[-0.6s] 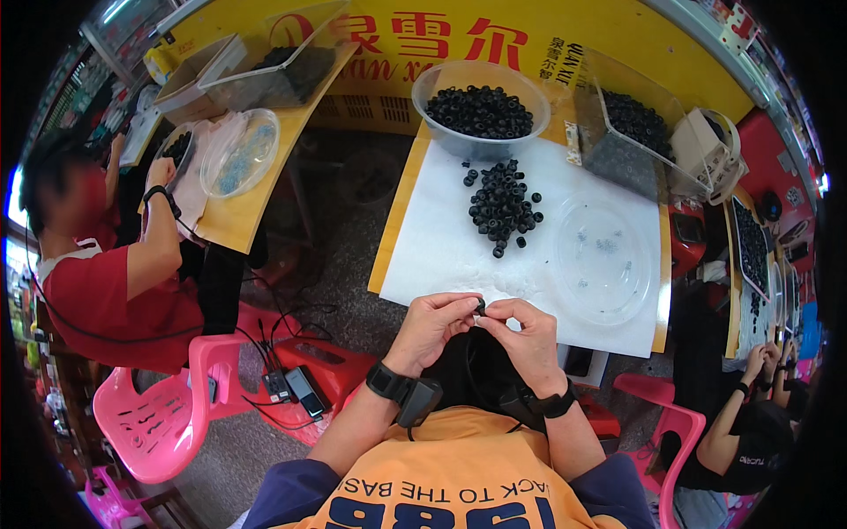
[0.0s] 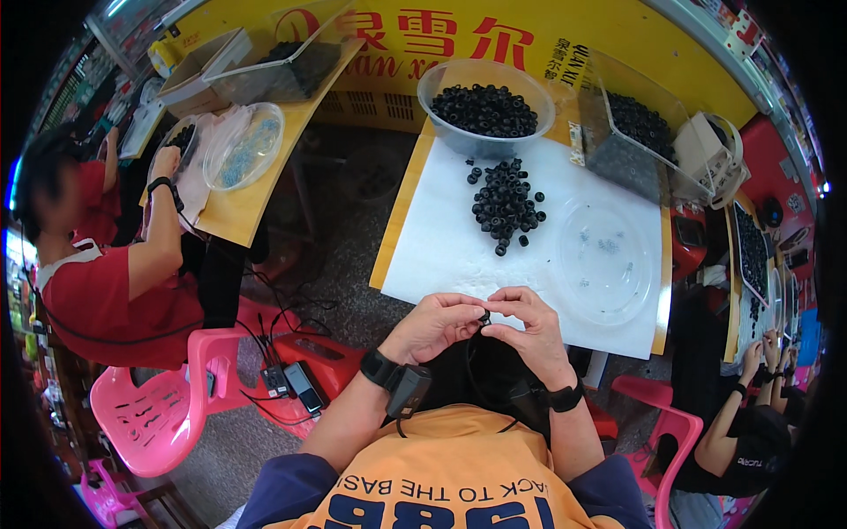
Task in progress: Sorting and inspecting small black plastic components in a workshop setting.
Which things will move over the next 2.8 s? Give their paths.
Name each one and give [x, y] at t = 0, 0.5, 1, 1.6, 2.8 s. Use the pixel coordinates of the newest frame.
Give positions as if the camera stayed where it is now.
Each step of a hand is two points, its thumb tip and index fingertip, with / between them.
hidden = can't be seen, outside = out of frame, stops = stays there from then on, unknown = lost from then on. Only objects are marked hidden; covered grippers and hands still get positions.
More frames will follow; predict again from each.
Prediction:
small black plastic cap: [484, 317] [487, 322] [494, 330] [490, 287] hidden
left hand: [476, 308]/[484, 307] [479, 315]/[483, 326] [482, 325]/[483, 335] [488, 292]/[492, 282] [480, 315]/[483, 306]
right hand: [486, 332]/[488, 302] [484, 337]/[486, 311] [484, 344]/[483, 318] [491, 296]/[491, 282] [446, 279]/[425, 263]

